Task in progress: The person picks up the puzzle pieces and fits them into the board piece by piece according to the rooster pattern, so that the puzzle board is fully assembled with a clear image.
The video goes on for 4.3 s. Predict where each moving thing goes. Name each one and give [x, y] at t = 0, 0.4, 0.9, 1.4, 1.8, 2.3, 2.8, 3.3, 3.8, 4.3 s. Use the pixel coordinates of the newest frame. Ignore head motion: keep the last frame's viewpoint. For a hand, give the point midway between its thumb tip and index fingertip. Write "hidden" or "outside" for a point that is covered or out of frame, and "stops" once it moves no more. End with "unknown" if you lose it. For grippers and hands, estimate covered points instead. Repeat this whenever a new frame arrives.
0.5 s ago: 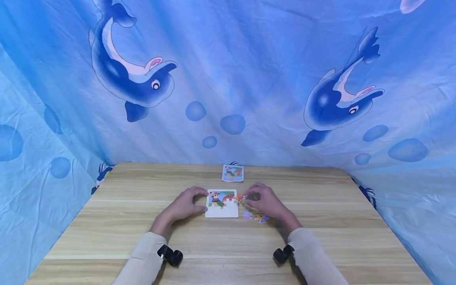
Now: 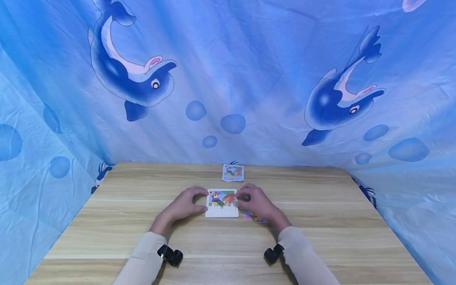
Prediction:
right hand: [231, 202] [230, 204] [230, 204] [223, 202] [223, 203] [223, 203] [243, 208] [247, 218] stops

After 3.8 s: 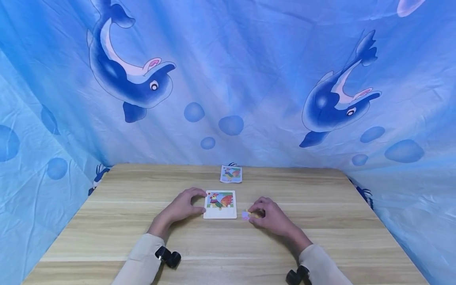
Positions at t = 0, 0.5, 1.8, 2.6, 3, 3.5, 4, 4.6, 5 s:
purple corner puzzle piece: [246, 215] [245, 215] [213, 211] stops
right hand: [245, 219] [244, 218] [211, 212] [209, 214] [209, 214] [208, 211] [206, 212] [218, 209] [244, 210]

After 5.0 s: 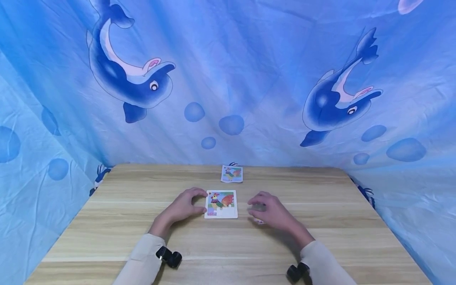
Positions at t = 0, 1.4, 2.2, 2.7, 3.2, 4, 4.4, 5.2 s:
yellow and purple puzzle piece: [259, 221] [261, 219] [256, 212] [234, 210] [224, 209] [221, 212] stops
right hand: [244, 210] [261, 222] [254, 216] [233, 212] [222, 211] [220, 214] [217, 212] [213, 213]

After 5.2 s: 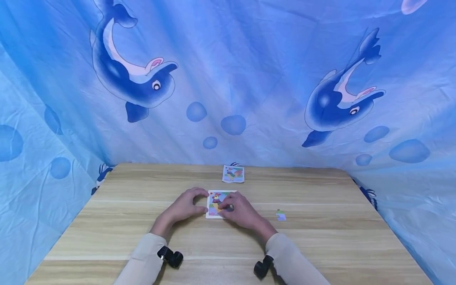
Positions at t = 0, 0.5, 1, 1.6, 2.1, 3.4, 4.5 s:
green and purple puzzle piece: [281, 215] [281, 215] [281, 215] [281, 214] [281, 215] [243, 210] [231, 210]
right hand: [215, 213] [239, 210] [274, 216] [279, 218] [279, 219] [241, 213] [229, 213]

